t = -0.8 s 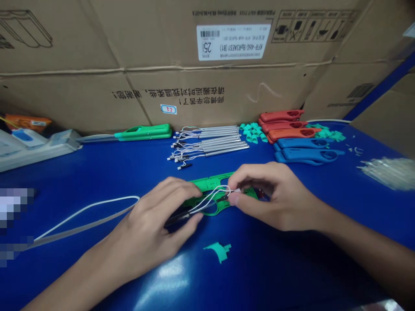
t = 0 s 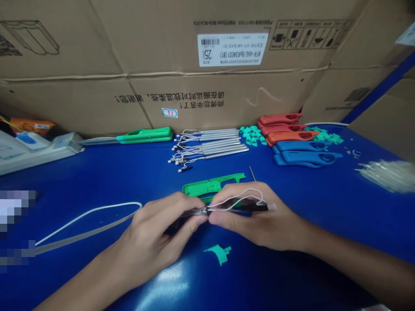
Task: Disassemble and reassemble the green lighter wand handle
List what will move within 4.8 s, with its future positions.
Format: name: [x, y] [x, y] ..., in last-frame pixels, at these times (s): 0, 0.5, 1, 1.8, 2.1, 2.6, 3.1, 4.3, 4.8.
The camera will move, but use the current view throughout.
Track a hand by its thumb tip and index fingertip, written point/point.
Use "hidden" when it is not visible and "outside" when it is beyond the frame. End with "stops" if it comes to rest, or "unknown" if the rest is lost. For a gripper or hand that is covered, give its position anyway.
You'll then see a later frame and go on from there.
silver metal wand tube: [191, 213] [193, 214] [198, 215] [191, 213] [188, 213] [186, 206] [194, 216] [197, 222] [198, 223]
black inner rod with white wires and igniter: [233, 200] [236, 205] [239, 208] [235, 207] [234, 219] [233, 197] [231, 217] [230, 228] [233, 232]
thin translucent gas hose: hidden hidden hidden hidden hidden hidden [232, 195] hidden [239, 234]
left hand: [200, 217]/[207, 211] [201, 217]/[206, 214] [198, 219]/[203, 219] [198, 217]/[204, 215] [195, 218]/[201, 215] [195, 211]/[199, 206] [200, 222]/[207, 213] [207, 222]/[208, 226] [207, 226]/[210, 230]
right hand: [209, 217]/[210, 217] [215, 213]/[225, 232] [217, 215]/[243, 236] [216, 217]/[218, 226] [218, 227]/[213, 229] [224, 210]/[224, 215] [232, 191]/[222, 186] [222, 229]/[228, 230] [221, 229]/[226, 232]

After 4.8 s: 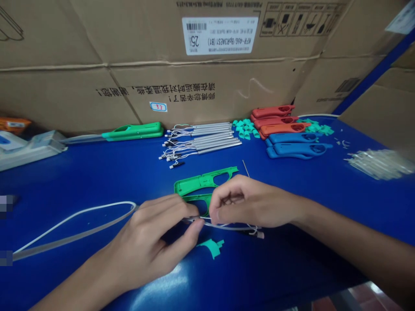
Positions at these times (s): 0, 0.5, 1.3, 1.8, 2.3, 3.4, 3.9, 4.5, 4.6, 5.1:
silver metal wand tube: [189, 219] [188, 220] [185, 215] [186, 213] [186, 213] [186, 209] [185, 208] [186, 217] [187, 218] [180, 215]
black inner rod with white wires and igniter: [224, 226] [223, 225] [221, 224] [221, 212] [221, 208] [221, 206] [220, 204] [215, 207] [216, 208] [209, 208]
small screwdriver with blue handle: [246, 170] [246, 170] [246, 170] [246, 170] [246, 170] [246, 170] [246, 170] [252, 186] [254, 184] [247, 194]
thin translucent gas hose: [230, 228] [230, 226] [230, 228] [227, 218] [227, 215] [223, 209] [221, 207] [215, 209] [216, 210] [207, 213]
left hand: [198, 222]/[201, 225] [198, 219]/[201, 225] [188, 222]/[200, 220] [191, 217]/[202, 214] [190, 217]/[200, 216] [191, 215]/[196, 211] [191, 214]/[200, 208] [193, 220]/[200, 215] [192, 220]/[199, 216] [188, 220]/[194, 210]
right hand: [211, 224]/[217, 227] [212, 222]/[220, 227] [214, 221]/[221, 226] [211, 197]/[213, 212] [211, 190]/[216, 202] [214, 186]/[220, 190] [212, 183]/[216, 194] [245, 188]/[263, 187] [250, 187]/[264, 188] [222, 205]/[220, 203]

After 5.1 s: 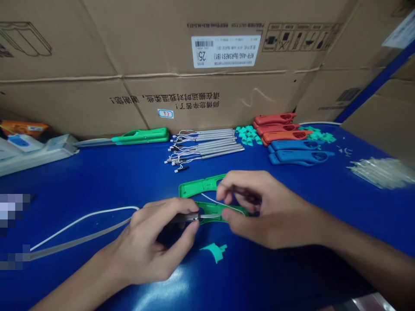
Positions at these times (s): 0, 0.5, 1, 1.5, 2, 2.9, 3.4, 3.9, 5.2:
silver metal wand tube: [185, 218] [169, 205] [158, 195] [163, 195] [163, 198] [166, 203] [171, 208] [144, 203] [170, 212]
black inner rod with white wires and igniter: [213, 212] [170, 187] [133, 165] [125, 166] [117, 168] [114, 170] [119, 171] [124, 153] [231, 187]
small screwdriver with blue handle: [250, 199] [235, 182] [200, 228] [202, 223] [197, 225] [198, 226] [196, 230] [220, 210] hidden
thin translucent gas hose: [211, 217] hidden hidden hidden hidden hidden hidden hidden [212, 190]
right hand: [226, 209]/[224, 207] [219, 191]/[209, 194] [208, 227]/[191, 232] [206, 225]/[191, 229] [203, 225]/[190, 232] [201, 226]/[190, 233] [198, 227]/[191, 240] [219, 213]/[226, 225] unknown

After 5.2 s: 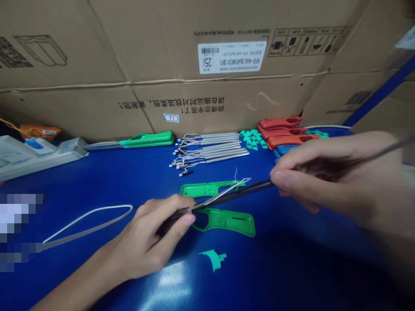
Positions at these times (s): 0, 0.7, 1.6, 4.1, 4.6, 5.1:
silver metal wand tube: [175, 218] [167, 246] hidden hidden hidden hidden
black inner rod with white wires and igniter: [237, 194] [230, 222] [221, 234] hidden hidden [229, 239]
small screwdriver with blue handle: hidden [287, 175] [240, 218] hidden hidden [236, 244]
thin translucent gas hose: [217, 196] [207, 227] [211, 217] hidden hidden [231, 220]
left hand: [189, 217]/[198, 214] [174, 248]/[179, 247] [200, 222]/[204, 226] unknown

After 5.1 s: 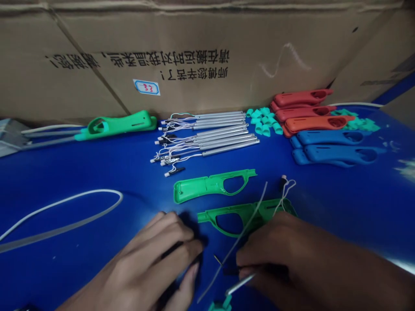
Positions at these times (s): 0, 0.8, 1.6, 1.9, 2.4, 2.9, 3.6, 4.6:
black inner rod with white wires and igniter: [237, 271] [260, 261] [252, 275] [259, 269] [263, 277] [271, 285] [292, 209] [291, 210]
small screwdriver with blue handle: [246, 280] [237, 276] [222, 258] [229, 273] [235, 287] [240, 298] [238, 302] outside
thin translucent gas hose: [238, 239] [229, 261] [265, 214] [271, 211] [272, 211] [272, 213] [271, 212] [271, 219]
tiny brass nozzle: hidden hidden [188, 236] [190, 251] [198, 256] [206, 253] [207, 265] [211, 275]
left hand: [187, 259]/[211, 250] [201, 279]/[211, 288] [189, 241]/[193, 231] [189, 250]/[196, 243] [196, 260]/[201, 251] [199, 260]/[204, 250] [203, 269]/[211, 278] [199, 283]/[209, 292]
right hand: [252, 268]/[242, 286] [236, 266]/[230, 281] [237, 253]/[219, 261] [242, 261]/[221, 264] [233, 263]/[224, 274] [231, 271]/[217, 275] [233, 271]/[217, 269] [232, 290]/[213, 293]

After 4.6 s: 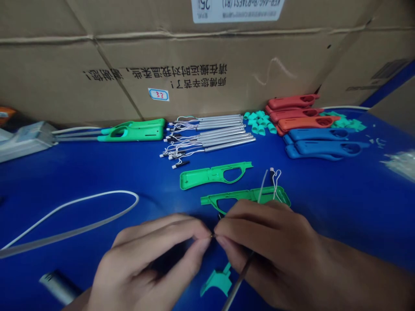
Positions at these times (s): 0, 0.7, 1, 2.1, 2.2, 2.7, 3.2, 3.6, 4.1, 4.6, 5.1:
small screwdriver with blue handle: [242, 275] [241, 278] [241, 278] [233, 259] [234, 257] [231, 254] [229, 262] [231, 280] [227, 276] [226, 283] [228, 287]
tiny brass nozzle: [212, 235] [213, 239] [213, 239] [210, 231] [210, 232] [212, 234] [213, 236] [212, 240] [213, 242] [210, 243] [212, 246]
left hand: [202, 242]/[211, 242] [205, 248]/[217, 247] [208, 246]/[230, 256] [204, 239]/[209, 226] [206, 241]/[211, 229] [200, 240]/[210, 238] [199, 237]/[212, 238] [198, 239]/[214, 242] [199, 240]/[213, 243] [197, 243]/[208, 250] [199, 247]/[211, 259]
right hand: [229, 246]/[214, 248] [231, 253]/[216, 259] [232, 250]/[215, 252] [229, 239]/[215, 241] [230, 238]/[217, 243] [231, 236]/[218, 241] [233, 240]/[224, 249] [232, 247]/[230, 258] [229, 248]/[218, 250] [233, 250]/[228, 258] [231, 252]/[233, 265]

